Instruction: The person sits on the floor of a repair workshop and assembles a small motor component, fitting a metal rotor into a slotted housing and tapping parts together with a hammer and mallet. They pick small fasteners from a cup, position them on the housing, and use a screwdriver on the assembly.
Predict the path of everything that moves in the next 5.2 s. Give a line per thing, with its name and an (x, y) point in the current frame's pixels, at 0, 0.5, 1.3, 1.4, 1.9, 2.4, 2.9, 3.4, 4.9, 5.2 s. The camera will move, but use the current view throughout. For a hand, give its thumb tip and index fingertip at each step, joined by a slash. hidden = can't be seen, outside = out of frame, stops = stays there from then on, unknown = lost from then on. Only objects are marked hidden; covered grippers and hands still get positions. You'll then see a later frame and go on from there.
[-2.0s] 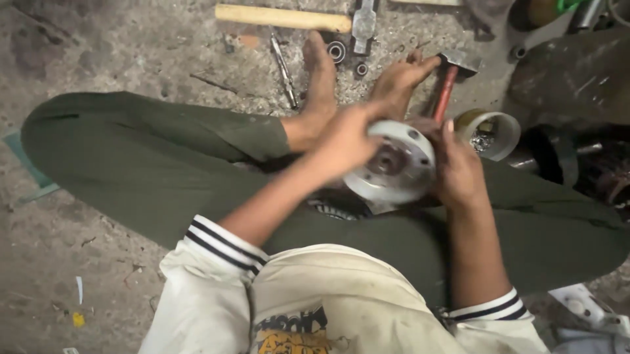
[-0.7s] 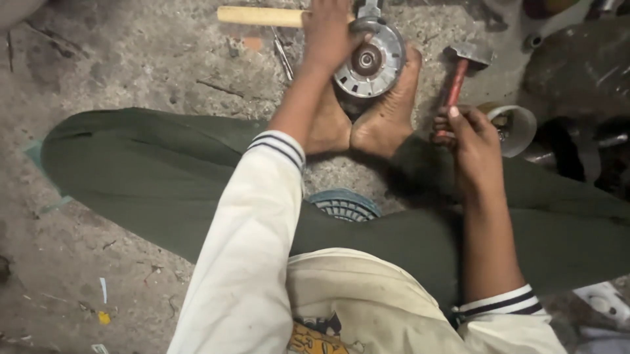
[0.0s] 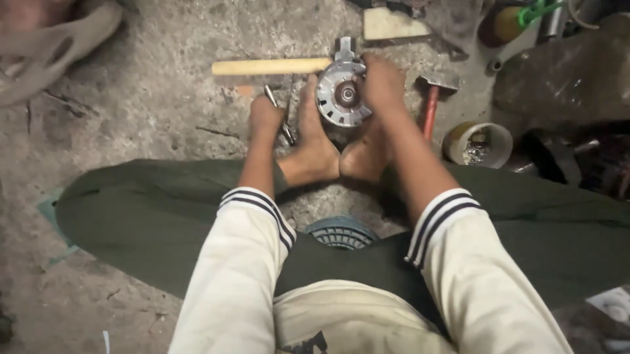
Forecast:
round slotted motor housing: (345, 94) (350, 85) (352, 83) (349, 90) (340, 90) stops
red-handled hammer: (432, 104) (432, 104) (429, 83) (428, 89) (374, 112) (452, 109) (426, 111) (404, 129) (475, 159) (368, 119)
metal punch rod: (278, 113) (286, 12) (345, 69) (337, 87) (320, 98) (305, 107) (330, 95) (334, 73) (294, 94) (296, 84)
left hand: (282, 107)/(272, 104) (333, 60)/(325, 53) (346, 77)/(341, 62) (346, 76)/(343, 62) (344, 87)/(349, 81) (335, 97)/(328, 81) (335, 96)/(330, 85) (354, 83)/(351, 69) (346, 84)/(343, 73) (352, 79)/(348, 68)
right hand: (355, 75)/(363, 55) (361, 67)/(376, 55) (416, 105)/(428, 97) (419, 99)/(419, 103) (383, 125)/(377, 144) (461, 122)/(438, 144) (431, 130)/(420, 150) (401, 146)/(392, 154) (482, 192)/(448, 183) (379, 143)/(377, 157)

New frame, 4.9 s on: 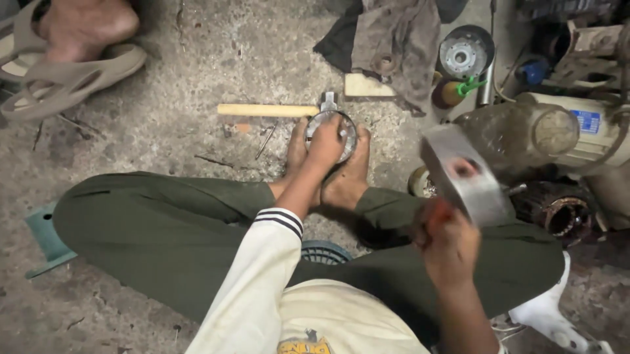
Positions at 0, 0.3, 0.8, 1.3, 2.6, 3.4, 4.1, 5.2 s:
round slotted motor housing: (332, 136) (332, 136) (332, 136) (332, 136) (332, 136) (348, 149) (342, 142) (346, 142)
red-handled hammer: (453, 197) (367, 160) (348, 173) (455, 212) (363, 193) (422, 148) (425, 148) (430, 148)
metal punch rod: (343, 133) (341, 128) (335, 123) (328, 119) (341, 124) (356, 112) (302, 129) (348, 142)
left hand: (344, 130)/(342, 121) (349, 127)/(346, 118) (345, 130)/(345, 126) (338, 116)/(332, 110) (339, 129)/(341, 119) (363, 122)/(363, 120) (330, 116)/(329, 116) (364, 135)/(358, 131)
right hand: (460, 222)/(432, 215) (375, 180)/(372, 192) (360, 185)/(357, 197) (461, 214)/(440, 234) (354, 217)/(358, 208) (416, 167)/(429, 163) (416, 171)/(429, 163) (425, 159)/(433, 162)

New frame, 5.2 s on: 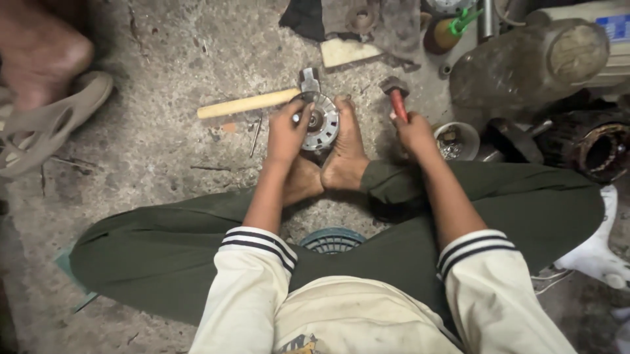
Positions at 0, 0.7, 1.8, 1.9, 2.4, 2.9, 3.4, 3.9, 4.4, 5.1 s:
red-handled hammer: (398, 103) (392, 117) (333, 138) (376, 112) (388, 139) (409, 113) (371, 158) (358, 143) (411, 112) (404, 130)
metal punch rod: (298, 117) (310, 101) hidden hidden hidden (296, 106) (319, 111) (285, 110) (249, 109) (296, 83)
left hand: (312, 105)/(306, 103) (323, 96)/(316, 91) (313, 107)/(315, 104) (314, 106)/(316, 103) (308, 91)/(304, 87) (309, 99)/(304, 92) (312, 110)/(316, 106) (310, 106)/(312, 103) (256, 97)/(269, 102) (307, 83)/(308, 78)
right hand: (393, 116)/(405, 117) (394, 144)/(391, 149) (353, 153)/(357, 169) (399, 136)/(395, 151) (399, 146)/(380, 168) (420, 120)/(403, 146) (349, 155)/(350, 168) (348, 160)/(347, 160) (398, 125)/(405, 141) (391, 142)/(402, 154)

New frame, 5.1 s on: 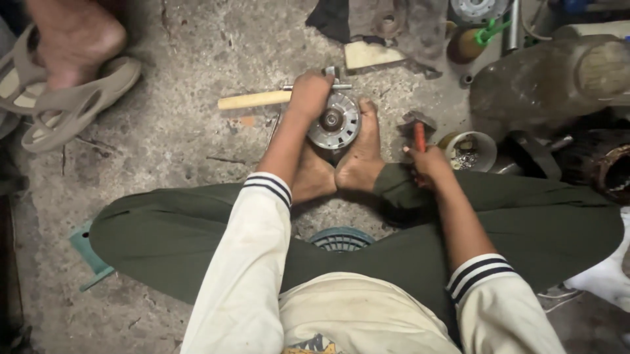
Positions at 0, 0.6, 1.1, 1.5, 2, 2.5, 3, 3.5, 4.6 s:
red-handled hammer: (419, 138) (425, 134) (422, 138) (423, 132) (422, 135) (353, 118) (379, 122) (426, 140) (432, 132)
metal punch rod: (316, 87) (315, 99) (294, 83) (319, 103) (323, 105) (330, 99) (335, 93) (322, 87) (305, 92)
left hand: (326, 87)/(328, 82) (308, 105)/(308, 96) (315, 81)/(312, 94) (340, 95)/(339, 92) (342, 99)/(336, 92) (344, 105)/(345, 94) (339, 103)/(339, 96) (331, 88)/(335, 82) (318, 95)/(317, 90)
right hand: (405, 148)/(416, 161) (411, 144)/(419, 157) (407, 147)/(417, 159) (408, 145)/(417, 157) (408, 146)/(417, 158) (352, 144)/(360, 144) (383, 156)/(387, 150) (416, 165)/(420, 169) (417, 155)/(425, 160)

